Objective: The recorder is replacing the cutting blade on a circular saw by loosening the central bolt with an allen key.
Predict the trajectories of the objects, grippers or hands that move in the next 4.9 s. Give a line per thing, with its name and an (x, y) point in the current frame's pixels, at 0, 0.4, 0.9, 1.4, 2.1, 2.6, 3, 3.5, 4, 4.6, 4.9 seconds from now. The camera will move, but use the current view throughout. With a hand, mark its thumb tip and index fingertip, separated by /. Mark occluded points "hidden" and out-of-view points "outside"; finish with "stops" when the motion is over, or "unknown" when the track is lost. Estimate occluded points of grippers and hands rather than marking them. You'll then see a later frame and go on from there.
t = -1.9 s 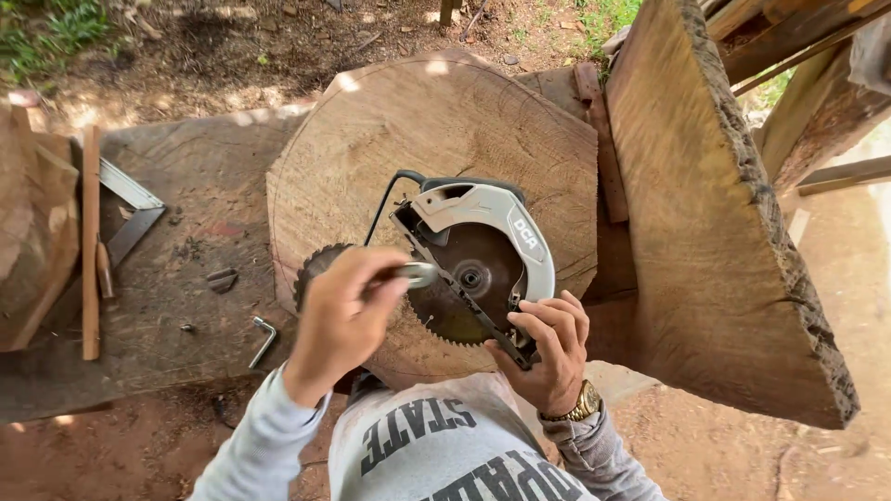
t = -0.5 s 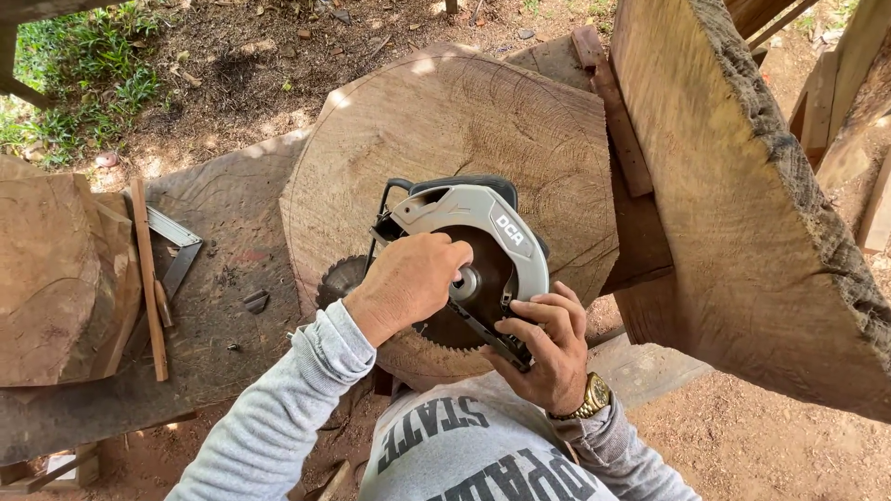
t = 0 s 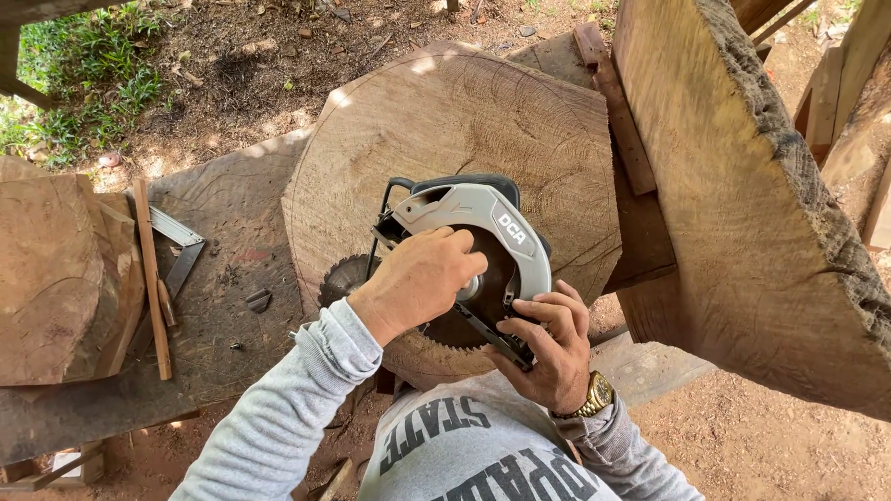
grey DCA circular saw: (469, 262) (468, 261) (475, 271) (492, 257) (470, 272) (472, 273) (471, 269) stops
small dark arbor bolt: (235, 345) (235, 345) (237, 354) (238, 363) (254, 313) (360, 281) (411, 274) (467, 289) (466, 291) hidden hidden
left hand: (463, 277)/(468, 272) (463, 271)/(453, 267) (431, 256)/(426, 253) (242, 367)/(229, 365) (250, 320)/(247, 323) (366, 286)/(364, 254) (409, 283)/(411, 264) (458, 298)/(459, 286) (461, 293)/(459, 287) stops
right hand: (486, 350)/(504, 325) (486, 350)/(503, 326) (495, 357)/(514, 332) (522, 345)/(539, 331) (492, 358)/(510, 338) (490, 358)/(508, 342) (490, 358)/(507, 338) (489, 357)/(507, 338) (488, 363)/(506, 340) (480, 357)/(501, 336) (480, 356)/(499, 337)

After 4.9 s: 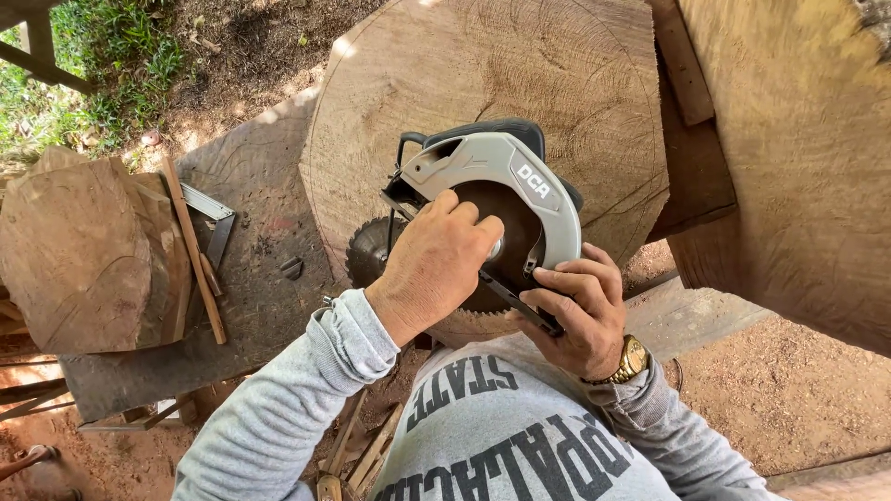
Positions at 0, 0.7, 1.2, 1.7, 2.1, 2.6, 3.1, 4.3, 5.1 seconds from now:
grey DCA circular saw: (494, 220) (497, 216) (498, 217) (498, 216) (499, 214) (503, 210) (511, 207) stops
left hand: (479, 245)/(481, 243) (482, 246)/(479, 242) (487, 246)/(490, 239) (477, 251)/(483, 243) (479, 248)/(482, 244) (482, 247)/(492, 239) (490, 247)/(501, 234) (491, 249)/(494, 238) (486, 250)/(487, 238)

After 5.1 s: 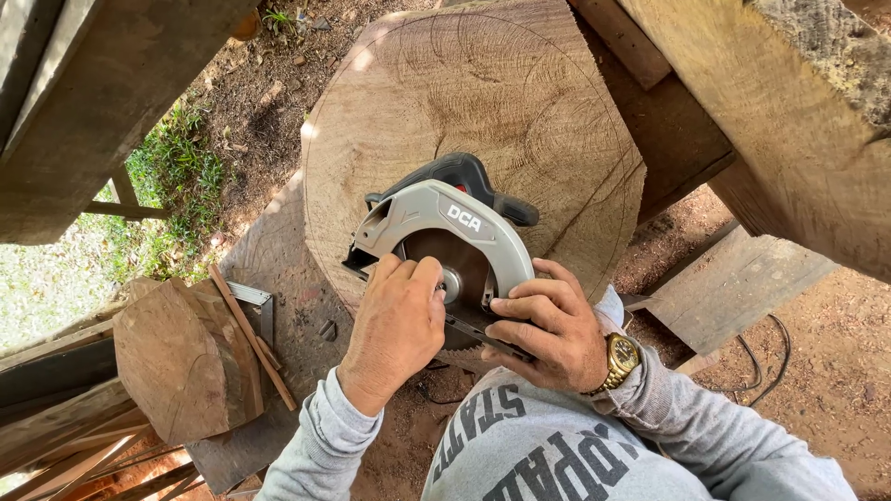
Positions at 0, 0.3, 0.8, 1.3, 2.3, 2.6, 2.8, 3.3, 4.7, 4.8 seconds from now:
left hand: (438, 295)/(433, 286) (437, 297)/(431, 278) (440, 299)/(442, 280) (459, 305)/(450, 284) (441, 296)/(448, 279) (451, 295)/(451, 277) (448, 290)/(441, 281) (447, 292)/(444, 284) (456, 300)/(436, 294) (453, 300)/(436, 296)

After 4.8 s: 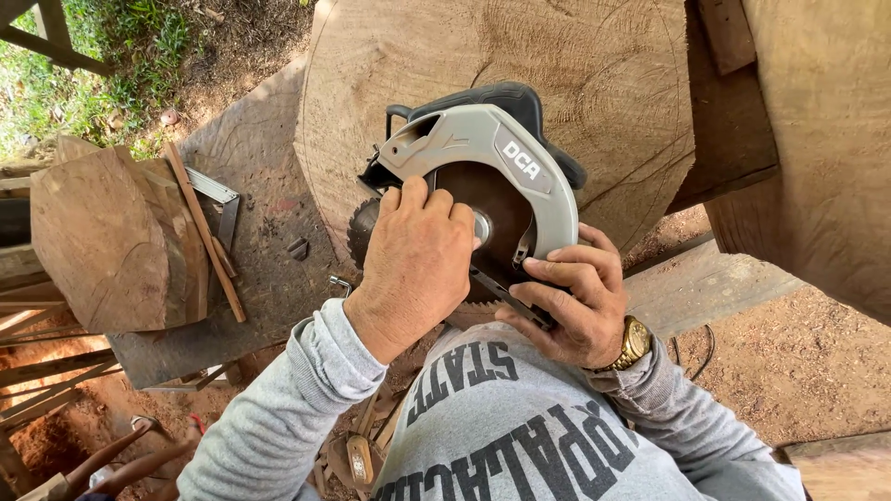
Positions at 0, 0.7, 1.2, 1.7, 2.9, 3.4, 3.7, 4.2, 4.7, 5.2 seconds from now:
grey DCA circular saw: (484, 192) (482, 194) (472, 206) (446, 211) (431, 213) (429, 217) (432, 209) (435, 211) (432, 211) (427, 213)
left hand: (468, 243)/(452, 234) (458, 241)/(465, 233) (398, 223)/(380, 215) (526, 324)/(516, 296) (525, 308)/(522, 276) (521, 309)/(515, 277) (538, 304)/(529, 276) (535, 306)/(531, 275) (534, 305)/(525, 279) (532, 304)/(524, 282)
right hand: (497, 316)/(519, 290) (500, 318)/(517, 285) (502, 320)/(524, 280) (536, 271)/(532, 241) (464, 245)/(431, 231) (460, 250)/(430, 229) (467, 245)/(439, 233) (468, 241)/(452, 226) (472, 245)/(442, 234) (464, 248)/(428, 227)

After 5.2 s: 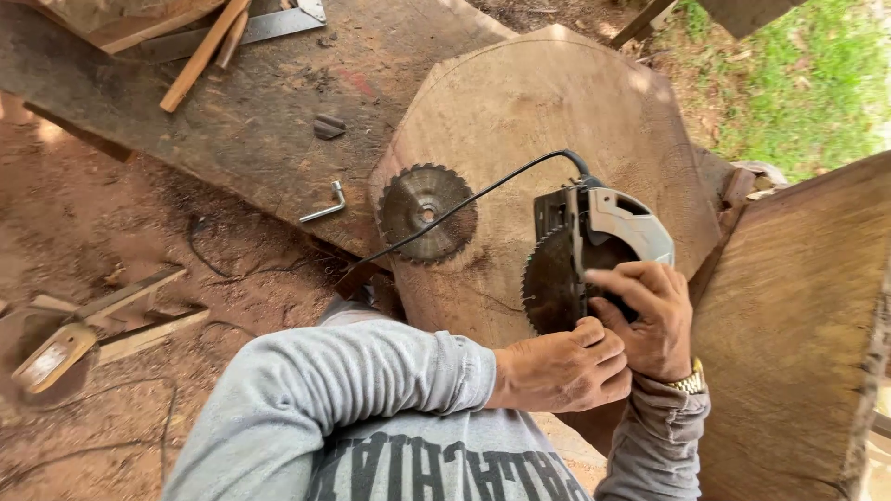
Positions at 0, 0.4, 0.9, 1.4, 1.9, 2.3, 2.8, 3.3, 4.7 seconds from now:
left hand: (605, 385)/(613, 367) (592, 385)/(609, 364) (591, 381)/(606, 361) (592, 381)/(605, 362) (600, 382)/(606, 364) (600, 384)/(605, 368) (601, 383)/(603, 369) (597, 384)/(603, 366) (592, 382)/(594, 362)

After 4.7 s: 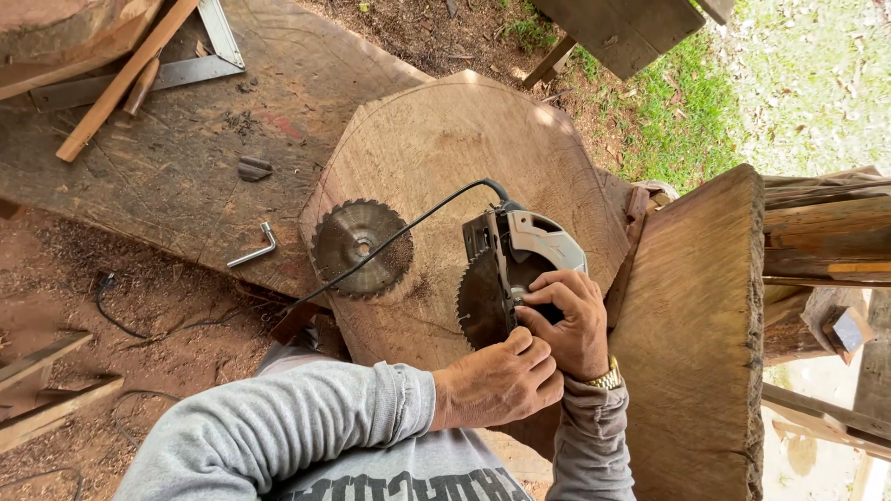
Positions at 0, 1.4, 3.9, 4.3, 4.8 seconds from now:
grey DCA circular saw: (521, 273) (522, 272) (544, 299) stops
small dark arbor bolt: (511, 299) (514, 299) hidden (541, 307) (541, 307)
coarse-toothed round saw blade: (362, 248) (362, 248) (343, 201) (363, 243) (385, 232)
left hand: (540, 393)/(541, 373) (536, 387)/(543, 370) (321, 213)/(305, 213) (321, 260)/(312, 266) (335, 251)/(316, 263)

